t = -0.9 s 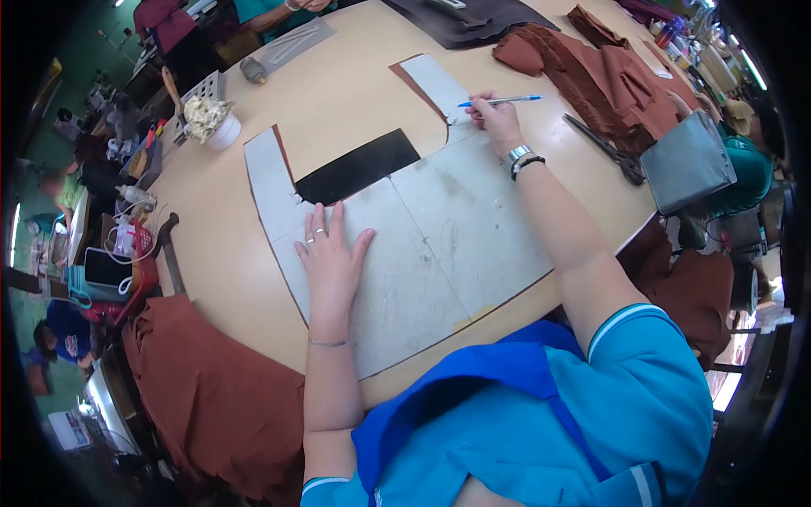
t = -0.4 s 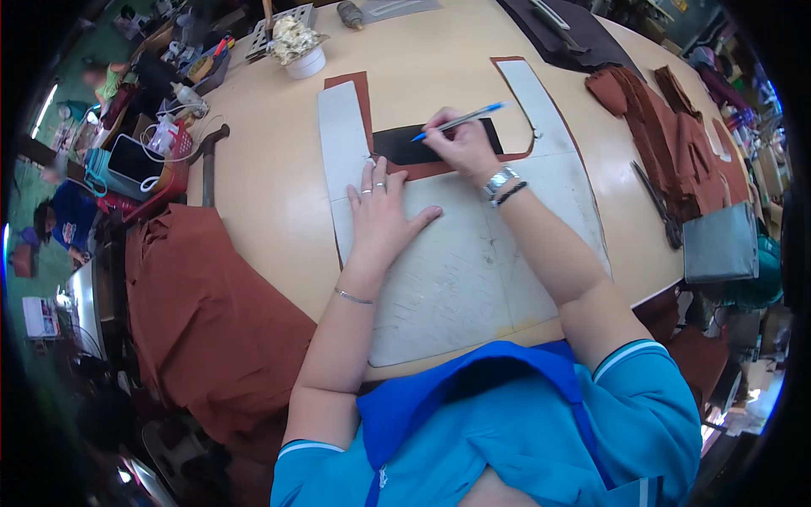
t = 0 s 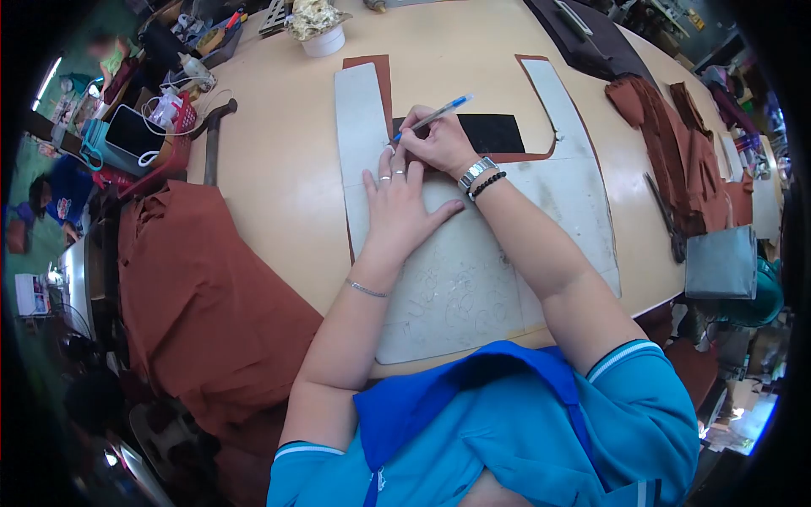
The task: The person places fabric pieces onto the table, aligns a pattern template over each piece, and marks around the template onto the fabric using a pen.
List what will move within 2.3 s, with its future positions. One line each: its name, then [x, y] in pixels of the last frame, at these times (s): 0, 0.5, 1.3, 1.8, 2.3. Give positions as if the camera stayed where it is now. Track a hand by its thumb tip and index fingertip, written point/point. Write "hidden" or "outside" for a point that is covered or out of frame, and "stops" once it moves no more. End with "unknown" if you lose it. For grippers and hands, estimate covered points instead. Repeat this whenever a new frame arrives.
blue-capped ballpoint pen: [430, 119] [430, 121] [619, 254] [672, 275] [691, 250]
pale gray pattern template: [488, 253] [488, 253] [501, 238] [546, 246] [663, 186]
rust-brown fabric piece with two straps: [509, 157] [509, 157] [509, 157] [509, 157] [491, 249]
left hand: [456, 205]/[414, 155] [456, 205]/[412, 155] [446, 206]/[393, 161] [397, 202]/[346, 180] [369, 199]/[352, 197]
right hand: [404, 134]/[407, 132] [403, 133]/[408, 132] [606, 244]/[616, 231] [659, 249]/[658, 237] [693, 225]/[714, 218]

